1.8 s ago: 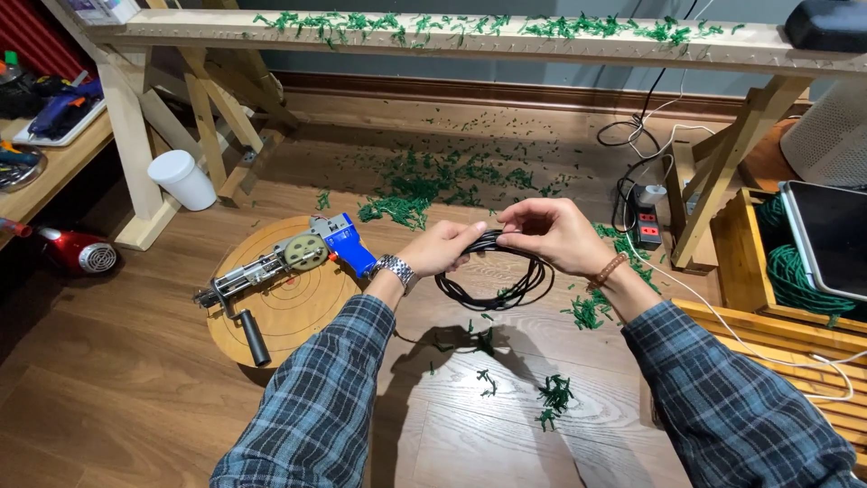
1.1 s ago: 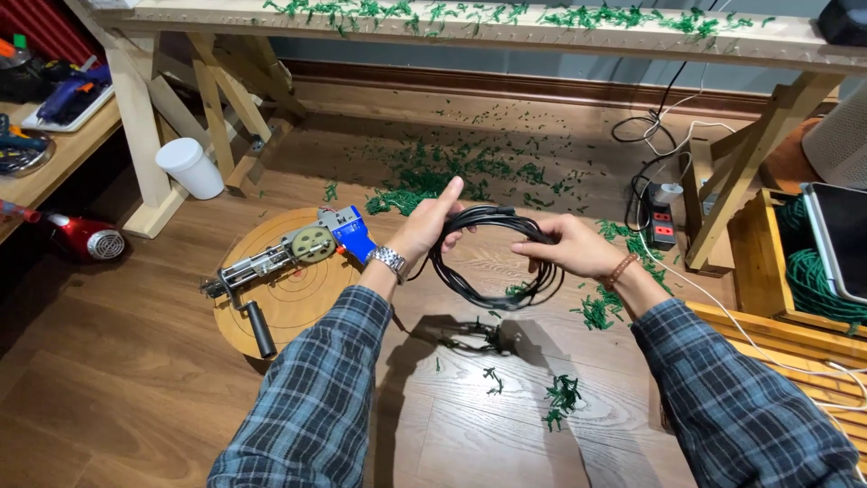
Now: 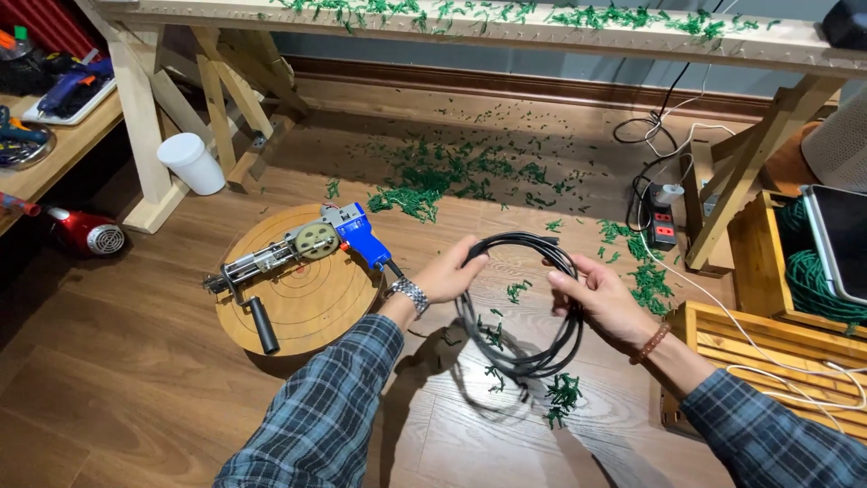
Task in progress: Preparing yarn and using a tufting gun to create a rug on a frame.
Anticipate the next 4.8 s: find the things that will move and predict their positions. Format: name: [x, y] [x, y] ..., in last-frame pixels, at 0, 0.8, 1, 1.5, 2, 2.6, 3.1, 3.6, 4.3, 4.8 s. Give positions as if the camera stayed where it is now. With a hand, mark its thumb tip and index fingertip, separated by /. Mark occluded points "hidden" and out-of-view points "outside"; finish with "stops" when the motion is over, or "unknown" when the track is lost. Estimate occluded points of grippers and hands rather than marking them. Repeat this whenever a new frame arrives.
coiled black power cord: [522, 305] [400, 261] [370, 254] [329, 264] [329, 290] [396, 234] [860, 158] outside outside outside
blue and silver tufting gun: [313, 243] [313, 243] [313, 243] [316, 240] [313, 236] [415, 162] outside outside outside outside
left hand: [482, 258]/[484, 258] [348, 204]/[399, 213] [344, 285]/[336, 256] [283, 270]/[295, 271] [284, 292]/[283, 299] [345, 236]/[347, 235] [800, 136]/[771, 142] outside outside outside
right hand: [551, 278]/[547, 266] [417, 222]/[430, 229] [387, 215]/[397, 217] [360, 224]/[384, 240] [335, 240]/[356, 257] [457, 198]/[467, 205] outside outside outside outside

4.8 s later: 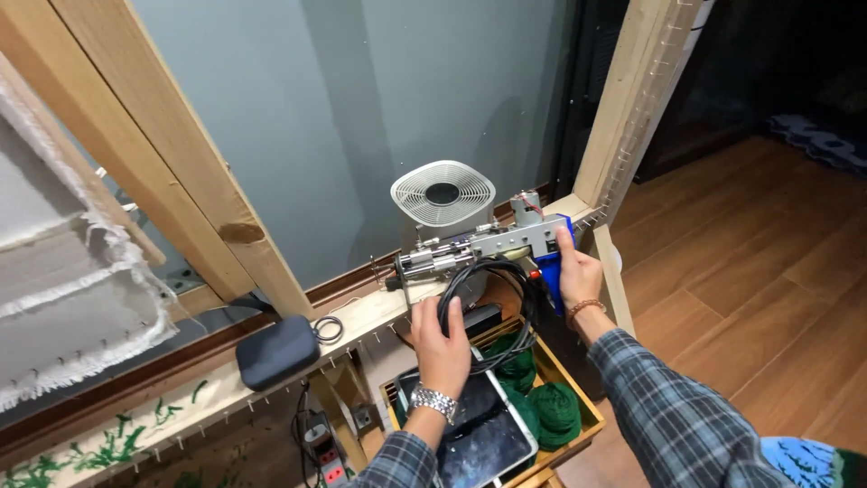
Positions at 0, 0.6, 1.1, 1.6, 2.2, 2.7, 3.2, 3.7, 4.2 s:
coiled black power cord: [488, 312] [476, 313] [469, 320] [470, 319] [458, 316] [465, 323] [463, 326] [454, 331] [453, 326]
blue and silver tufting gun: [499, 243] [479, 240] [474, 241] [475, 241] [458, 246] [454, 246] stops
left hand: [455, 302]/[453, 308] [452, 289]/[444, 298] [441, 297]/[435, 307] [442, 299]/[436, 304] [437, 305]/[433, 313] [436, 310]/[438, 325] [433, 312]/[433, 328] [429, 323]/[430, 334] [433, 320]/[433, 333]
right hand: [557, 235]/[551, 267] [535, 226]/[541, 237] [531, 228]/[535, 244] [533, 234]/[539, 246] [514, 240]/[521, 252] stops

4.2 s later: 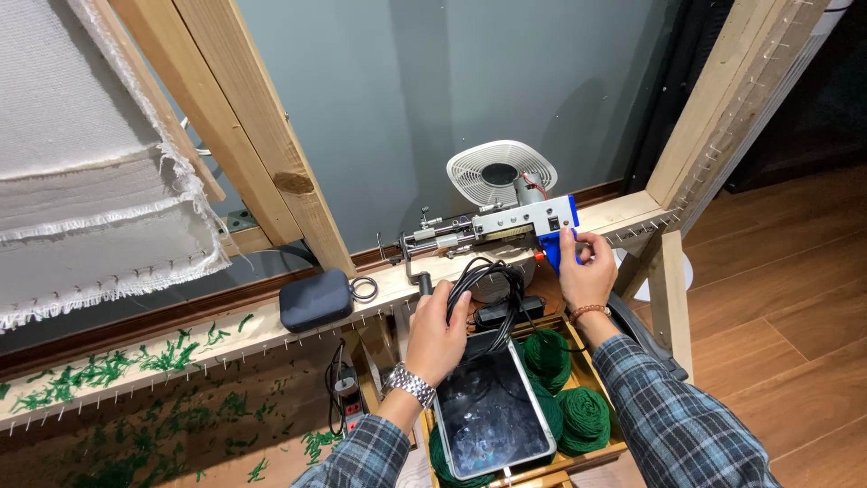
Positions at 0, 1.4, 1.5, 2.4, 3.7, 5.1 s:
coiled black power cord: [484, 306] [487, 315] [488, 316] [546, 235] [540, 240] [545, 249]
left hand: [464, 296]/[462, 310] [467, 306]/[463, 316] [468, 306]/[464, 318] [515, 200]/[509, 170] [504, 214]/[498, 191] [441, 401]/[440, 407]
right hand: [565, 230]/[576, 241] [595, 248]/[571, 269] [595, 249]/[572, 269] [588, 186]/[581, 194] [614, 214]/[611, 208] [521, 389]/[532, 395]

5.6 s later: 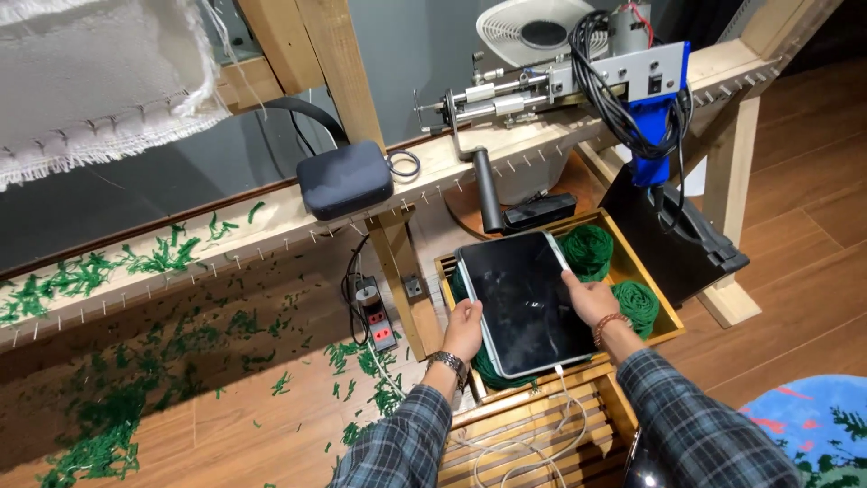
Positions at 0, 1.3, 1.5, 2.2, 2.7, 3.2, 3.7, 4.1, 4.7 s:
tablet with light case: [526, 304] [521, 307] [519, 303] [545, 299] stops
black smartphone: [642, 468] [642, 468] [642, 468] [642, 468] [662, 453] [587, 300] [541, 284] [553, 296] [561, 297]
white charging cable: [522, 454] [522, 454] [522, 454] [522, 454] [522, 454] [522, 454] [522, 454] [522, 454] [531, 434]
left hand: [478, 300]/[470, 303] [465, 300]/[477, 309] [460, 292]/[472, 304] [581, 337]/[577, 343] [602, 345]/[599, 350] [559, 296]/[565, 308] [510, 292]/[513, 300] [550, 329]/[540, 308] [559, 345]/[542, 333]
right hand: [557, 272]/[571, 293] [574, 255]/[573, 276] [568, 254]/[564, 275] [668, 394]/[697, 411] [610, 433]/[691, 430] [561, 310]/[610, 292] [517, 293]/[560, 280] [573, 297]/[594, 293] [565, 346]/[569, 341]

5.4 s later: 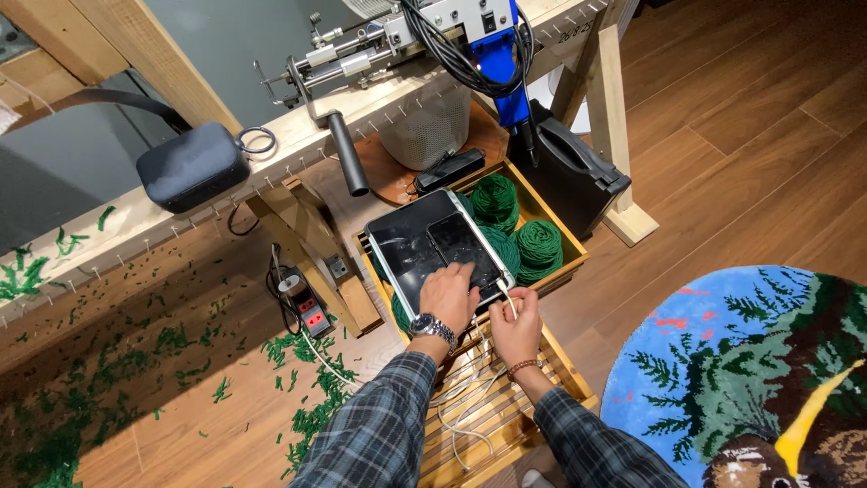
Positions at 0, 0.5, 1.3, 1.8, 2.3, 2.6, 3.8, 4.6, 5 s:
white charging cable: [471, 377] [514, 325] [519, 176] [459, 156] [507, 200] [398, 214] [302, 390] [263, 370] [252, 363]
left hand: [475, 289]/[472, 264] [532, 261]/[534, 281] [496, 139]/[510, 157] [382, 93]/[409, 117] [476, 226]/[464, 265] [347, 166]/[373, 192] [337, 348]/[337, 365] [275, 303]/[299, 322] [258, 311]/[270, 349]
right hand: [496, 308]/[508, 297] [546, 260]/[552, 225] [480, 312]/[505, 313] [501, 281]/[494, 281] [535, 194]/[513, 198] [440, 323]/[448, 339] [334, 338]/[319, 336] [305, 301]/[285, 294] [304, 273]/[287, 271]

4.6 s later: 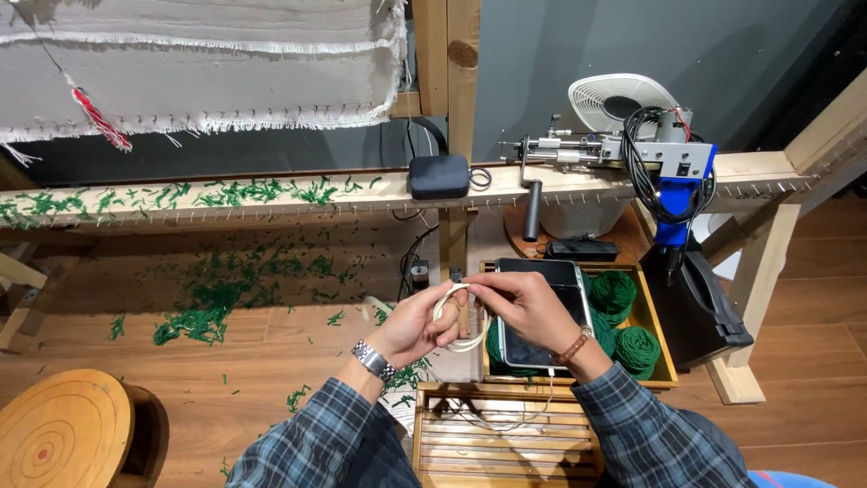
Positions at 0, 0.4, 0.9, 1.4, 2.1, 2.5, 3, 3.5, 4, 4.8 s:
white charging cable: [461, 316] [463, 308] [450, 300] [471, 314] [426, 293] [442, 298] [435, 295] [434, 277] [427, 294] [478, 317]
left hand: [450, 283]/[459, 302] [446, 282]/[441, 308] [451, 294]/[451, 307] [446, 285]/[447, 313] [388, 268]/[393, 297] [406, 277]/[404, 310] [408, 275]/[418, 307] [396, 259]/[409, 282] [397, 273]/[411, 293] [467, 298]/[477, 310]
right hand: [475, 291]/[464, 281] [482, 275]/[472, 268] [472, 339]/[463, 340] [471, 297]/[457, 292] [454, 367]/[452, 368] [460, 290]/[457, 303] [421, 338]/[417, 329] [436, 325]/[442, 331] [435, 318]/[454, 282] [488, 284]/[481, 268]

